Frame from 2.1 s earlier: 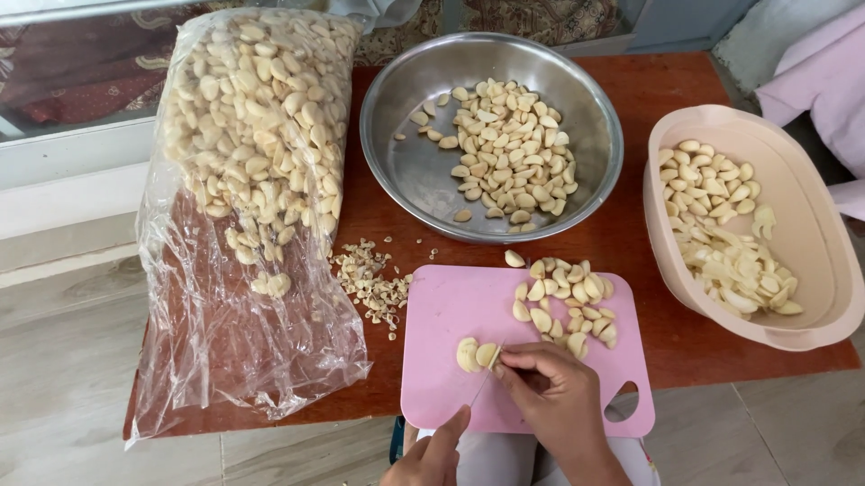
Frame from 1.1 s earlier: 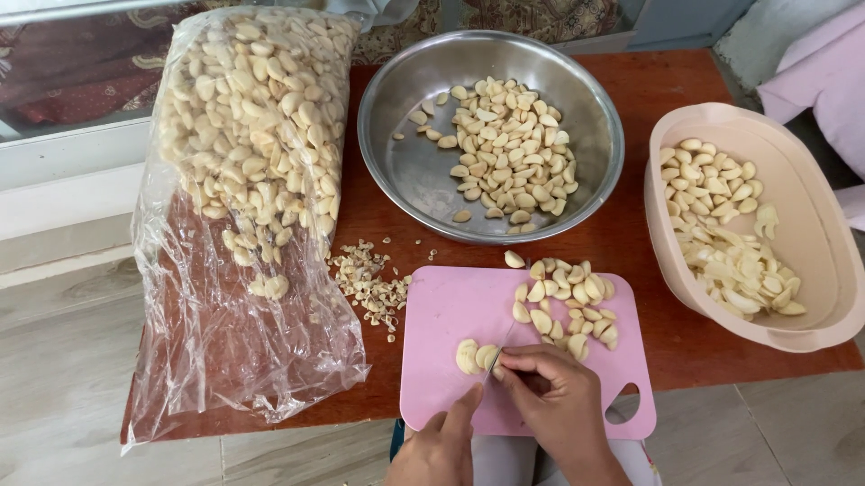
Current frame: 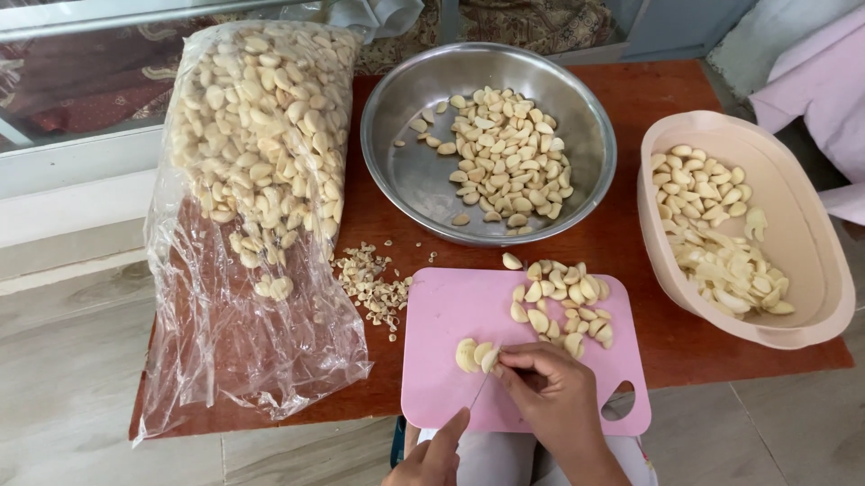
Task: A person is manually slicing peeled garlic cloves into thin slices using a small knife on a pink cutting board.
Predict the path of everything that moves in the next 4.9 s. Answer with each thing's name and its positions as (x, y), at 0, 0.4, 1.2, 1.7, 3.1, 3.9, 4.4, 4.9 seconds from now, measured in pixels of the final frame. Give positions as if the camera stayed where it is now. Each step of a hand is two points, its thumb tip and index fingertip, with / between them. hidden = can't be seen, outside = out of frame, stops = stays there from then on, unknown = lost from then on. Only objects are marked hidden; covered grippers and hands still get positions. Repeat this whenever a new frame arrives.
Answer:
small knife: (480, 387) (478, 387) (488, 371) (490, 367) (482, 385) (491, 366) (475, 388) (481, 389)
left hand: (443, 456)/(467, 416) (444, 452)/(466, 415) (457, 442)/(470, 397) (446, 429)/(472, 389) (444, 448)/(467, 411) (457, 423)/(477, 382) (440, 454)/(462, 406) (443, 455)/(469, 416)

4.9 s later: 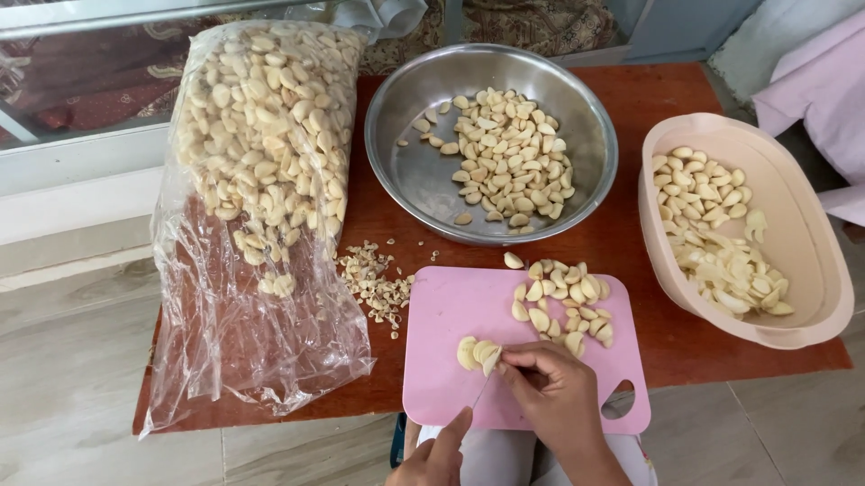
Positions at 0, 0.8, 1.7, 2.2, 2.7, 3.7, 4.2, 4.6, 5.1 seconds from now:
small knife: (481, 387) (487, 378) (476, 384) (474, 405) (478, 393) (548, 352) (548, 355) (547, 365) (446, 299)
peeled garlic clove: (495, 359) (497, 356) (495, 364) (540, 336) hidden hidden hidden hidden hidden
peeled garlic clove: (538, 319) (538, 319) (538, 319) (538, 319) (541, 312) (538, 369) (536, 364) stops
left hand: (444, 453)/(469, 413) (456, 443)/(470, 398) (444, 440)/(461, 398) (439, 443)/(464, 419) (452, 434)/(467, 407) (536, 385)/(513, 377) (534, 384)/(505, 377) (535, 384)/(501, 378) (432, 324)/(427, 345)
right hand: (502, 367)/(500, 358) (502, 367)/(500, 358) (495, 371)/(493, 357) (540, 348)/(543, 325) (539, 319)/(535, 306) (546, 361)/(530, 339) (543, 363)/(527, 342) (543, 365)/(528, 343) (549, 361)/(538, 336)

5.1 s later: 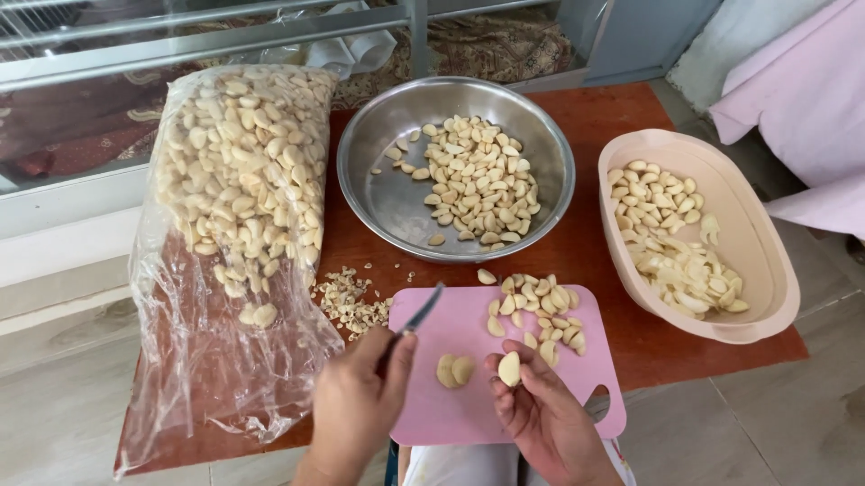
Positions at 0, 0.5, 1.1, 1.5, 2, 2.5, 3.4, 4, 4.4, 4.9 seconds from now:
small knife: (416, 317) (357, 291) (465, 392) (468, 399) (472, 386) (474, 396) (474, 391) (475, 390) (471, 381) (472, 394)
peeled garlic clove: (510, 369) (509, 373) (491, 389) (484, 373) stops
left hand: (404, 341)/(401, 363) (346, 331)/(344, 317) (445, 434)/(445, 414) (444, 459)/(450, 417) (439, 457)/(455, 409) (442, 459)/(459, 414) (447, 452)/(459, 411) (450, 448)/(462, 410) (443, 451)/(452, 406) (441, 458)/(456, 413)
right hand: (520, 370)/(509, 347) (524, 379)/(504, 350) (491, 390)/(483, 382) (491, 374)/(486, 369) (484, 385)/(483, 369) stops

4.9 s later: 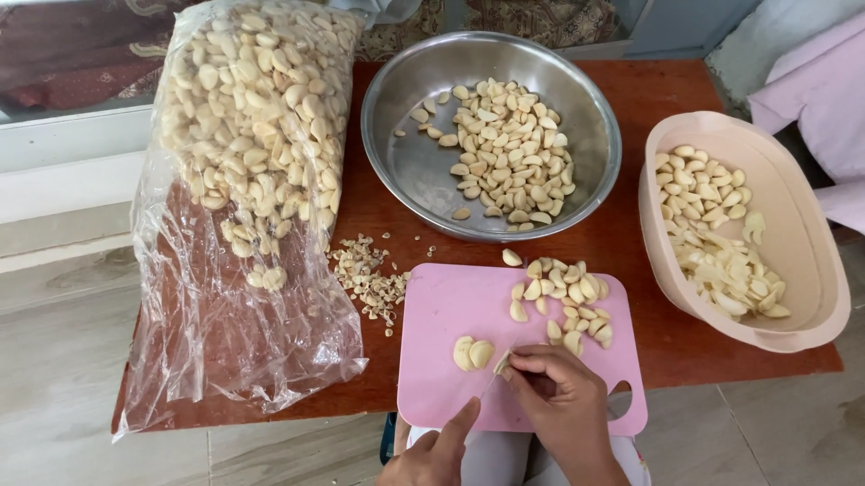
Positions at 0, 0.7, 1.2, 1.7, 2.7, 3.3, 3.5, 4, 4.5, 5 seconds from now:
small knife: (489, 383) (493, 376) (496, 369) (488, 366) (492, 376) (493, 375) (496, 370) (488, 363) (491, 380) (497, 371)
left hand: (452, 446)/(472, 402) (456, 433)/(474, 396) (454, 429)/(477, 391) (452, 434)/(467, 391) (456, 434)/(474, 396) (455, 440)/(474, 396) (456, 426)/(475, 394) (448, 433)/(470, 388) (455, 442)/(472, 399) (459, 426)/(477, 392)

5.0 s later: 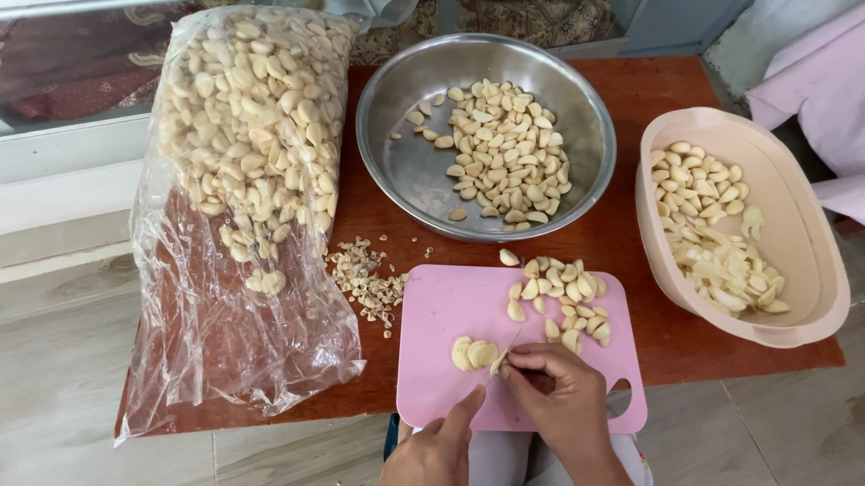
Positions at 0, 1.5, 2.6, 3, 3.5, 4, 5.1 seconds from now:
left hand: (458, 424)/(475, 389) (451, 435)/(468, 392) (450, 444)/(472, 401) (456, 440)/(474, 397) (452, 431)/(479, 387) (447, 440)/(473, 394) (456, 434)/(473, 393)

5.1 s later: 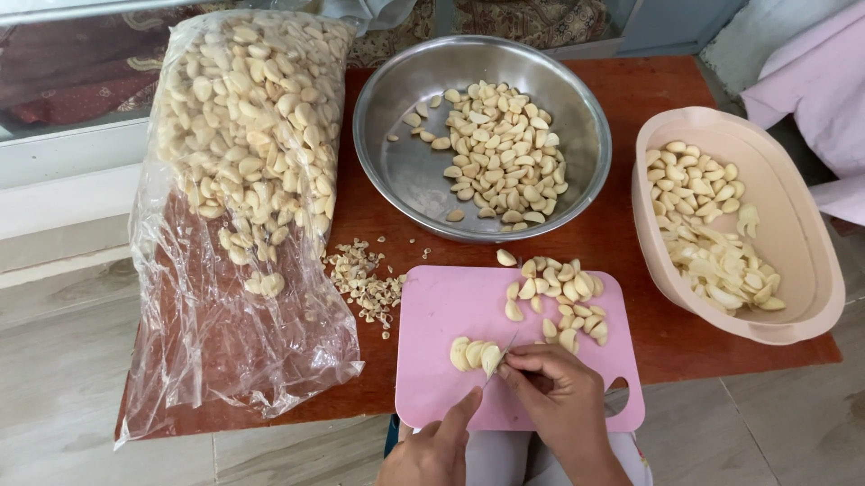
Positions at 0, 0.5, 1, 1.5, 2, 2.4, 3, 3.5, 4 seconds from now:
left hand: (455, 432)/(472, 392) (462, 425)/(477, 386) (462, 423)/(476, 383) (458, 433)/(473, 392) (459, 421)/(475, 387) (461, 419)/(478, 381) (453, 420)/(477, 381) (446, 434)/(478, 381) (429, 438)/(472, 387)

